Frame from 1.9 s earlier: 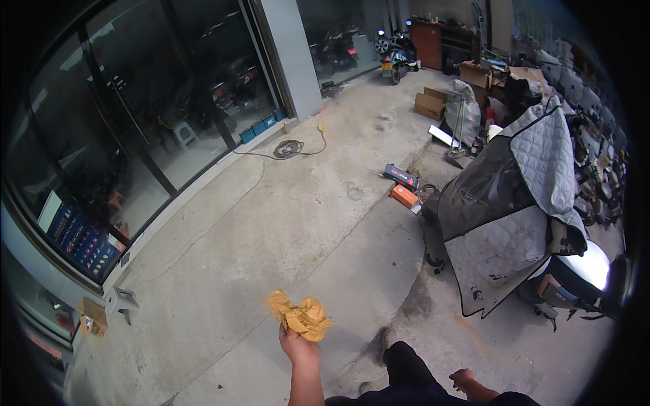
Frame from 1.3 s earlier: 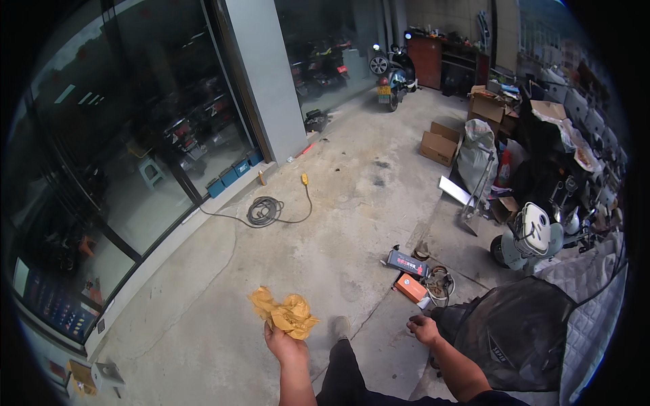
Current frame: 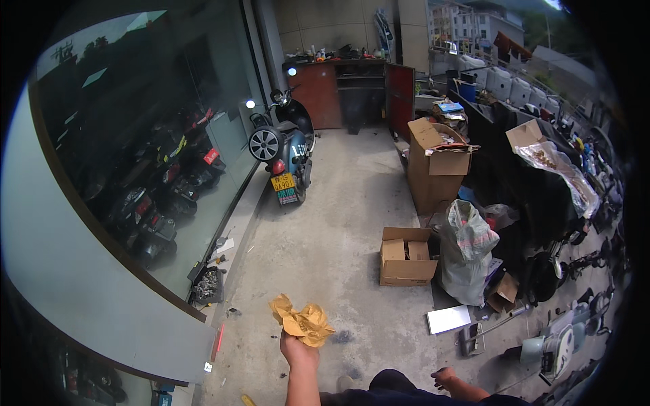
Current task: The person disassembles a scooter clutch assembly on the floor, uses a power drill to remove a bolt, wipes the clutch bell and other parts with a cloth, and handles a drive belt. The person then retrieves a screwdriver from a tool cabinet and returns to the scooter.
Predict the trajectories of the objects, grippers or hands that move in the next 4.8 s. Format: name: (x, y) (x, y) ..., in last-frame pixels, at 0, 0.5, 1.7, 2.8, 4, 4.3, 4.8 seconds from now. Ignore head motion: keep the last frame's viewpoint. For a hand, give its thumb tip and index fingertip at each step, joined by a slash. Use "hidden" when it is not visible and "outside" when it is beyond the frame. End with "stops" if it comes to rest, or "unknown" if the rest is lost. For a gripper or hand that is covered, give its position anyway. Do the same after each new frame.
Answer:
crumpled yellow cloth: (303, 322) (317, 186) (332, 107) (347, 91) (350, 88) (354, 87) (364, 89)
left hand: (288, 321)/(293, 312) (309, 182)/(312, 182) (329, 105)/(330, 106) (346, 90)/(346, 91) (349, 87)/(350, 89) (353, 85)/(355, 88) (360, 89)/(364, 91)
right hand: (430, 375)/(433, 378) (405, 291)/(408, 296) (375, 144)/(378, 147) (367, 88)/(369, 87) (368, 86)/(367, 88) (352, 88)/(352, 90) (354, 92)/(352, 95)

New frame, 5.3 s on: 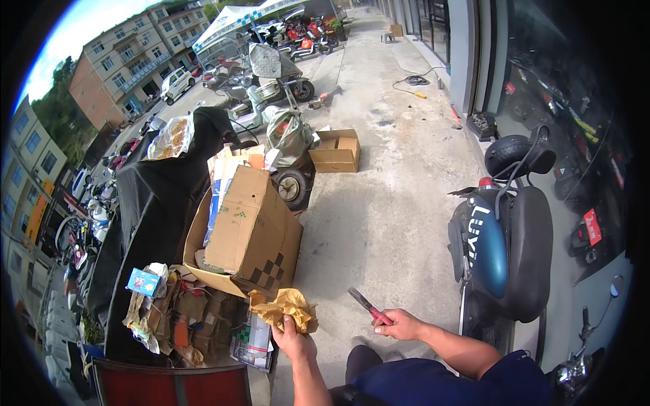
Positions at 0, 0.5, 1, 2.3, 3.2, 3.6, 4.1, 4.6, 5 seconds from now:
crumpled yellow cloth: (285, 309) (325, 165) (357, 108) (350, 53) (328, 42) (313, 43) (296, 48) (281, 52) (271, 55)
red-handled pliers: (371, 309) (443, 259) (438, 204) (389, 65) (365, 54) (340, 48) (318, 49) (301, 50) (292, 60)
left hand: (285, 314)/(278, 305) (324, 168)/(321, 163) (354, 107)/(356, 108) (348, 52)/(349, 53) (327, 41)/(328, 43) (312, 43)/(313, 44) (295, 48)/(295, 49) (280, 52)/(281, 53) (270, 54)/(271, 56)
right hand: (374, 329)/(375, 327) (434, 266)/(438, 269) (432, 211)/(435, 213) (389, 67)/(389, 67) (364, 55)/(366, 55) (340, 50)/(341, 50) (332, 56)/(332, 55) (301, 51)/(301, 51) (301, 59)/(303, 60)

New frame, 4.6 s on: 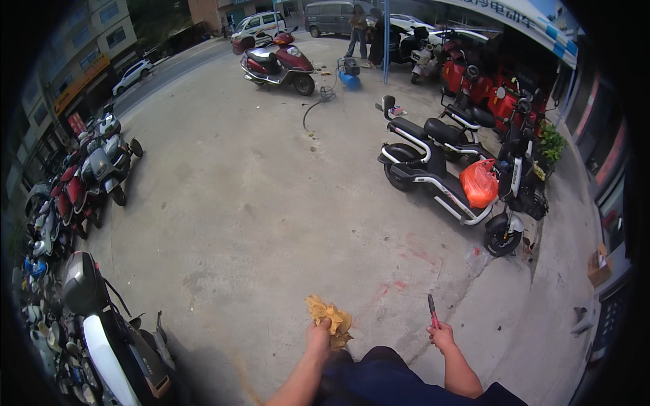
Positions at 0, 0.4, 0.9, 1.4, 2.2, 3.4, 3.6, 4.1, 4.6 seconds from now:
crumpled yellow cloth: (331, 320) (321, 211) (322, 127) (333, 96) (348, 65) (360, 49) (358, 47) (340, 46) (327, 48)
red-handled pliers: (434, 318) (402, 227) (377, 126) (377, 101) (384, 87) (382, 53) (373, 48) (353, 45) (337, 44)
left hand: (328, 317)/(331, 314) (318, 205)/(320, 208) (320, 124)/(321, 126) (332, 94)/(333, 96) (346, 63)/(348, 66) (358, 48)/(359, 49) (356, 47)/(357, 48) (339, 46)/(339, 47) (327, 47)/(325, 48)
right hand: (427, 329)/(430, 330) (409, 306)/(414, 306) (373, 129)/(374, 131) (374, 103)/(374, 104) (381, 88)/(382, 87) (382, 54)/(382, 54) (373, 49)/(374, 50) (354, 45)/(355, 46) (338, 44)/(338, 45)

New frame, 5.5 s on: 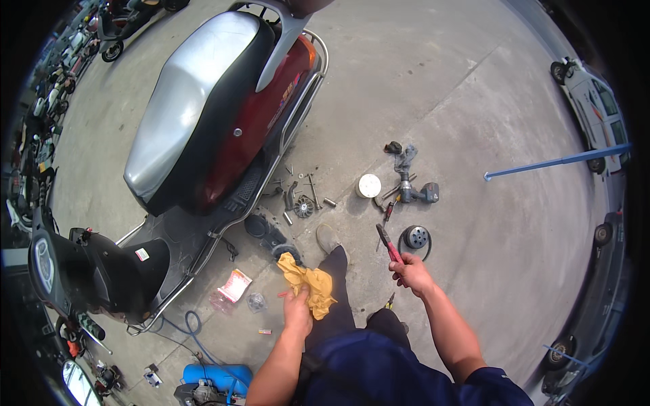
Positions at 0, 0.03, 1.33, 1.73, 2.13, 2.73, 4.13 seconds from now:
crumpled yellow cloth: (308, 283) (309, 276) (258, 178) (252, 175) (255, 180) (256, 170) (259, 159)
red-handled pliers: (391, 249) (387, 240) (269, 174) (273, 167) (276, 165) (275, 163) (263, 158)
left hand: (304, 294)/(307, 285) (305, 281)/(307, 273) (245, 182)/(253, 176) (248, 176)/(254, 168) (248, 175)/(254, 166) (254, 167)/(261, 161) (250, 166)/(253, 163)
right hand: (390, 270)/(391, 272) (386, 259)/(388, 261) (277, 186)/(267, 182) (275, 176)/(269, 174) (272, 164)/(273, 167) (272, 162)/(272, 165) (264, 168)/(262, 166)

